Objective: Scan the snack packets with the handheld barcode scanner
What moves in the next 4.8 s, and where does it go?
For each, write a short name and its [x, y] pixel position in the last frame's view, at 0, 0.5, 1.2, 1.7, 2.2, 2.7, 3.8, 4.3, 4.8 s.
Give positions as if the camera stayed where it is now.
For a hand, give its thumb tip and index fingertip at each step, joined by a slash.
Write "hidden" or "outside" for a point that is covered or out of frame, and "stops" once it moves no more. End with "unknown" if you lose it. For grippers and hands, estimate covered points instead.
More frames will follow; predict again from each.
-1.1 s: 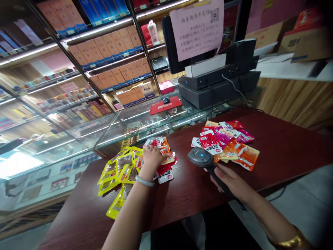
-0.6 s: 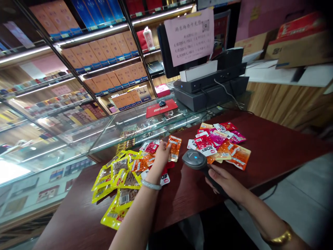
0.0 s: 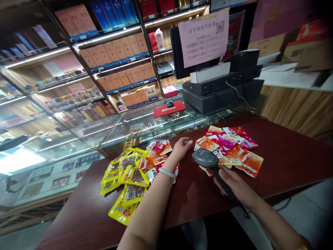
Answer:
handheld barcode scanner: [209, 161] [205, 163] [202, 165] [204, 159] [208, 161] [206, 163] [214, 160] [211, 162] [209, 166]
red snack packet: [157, 147] [157, 145] [156, 142] [180, 156] [192, 160] stops
orange snack packet: [166, 148] [166, 148] [166, 148] hidden hidden hidden [183, 146] stops
left hand: [191, 140]/[189, 139] [162, 147]/[158, 144] [157, 140]/[154, 140] [182, 148]/[182, 147] [176, 139]/[177, 137] [170, 150]/[168, 152] [173, 157]/[181, 153] [183, 159]/[177, 155] [183, 157]/[178, 152]
right hand: [217, 169]/[214, 176] [212, 170]/[210, 176] [210, 171]/[205, 173] [213, 167]/[211, 176] [216, 169]/[214, 177] [215, 170]/[211, 176] [225, 168]/[220, 177] [224, 170]/[217, 179] [221, 173]/[215, 181]

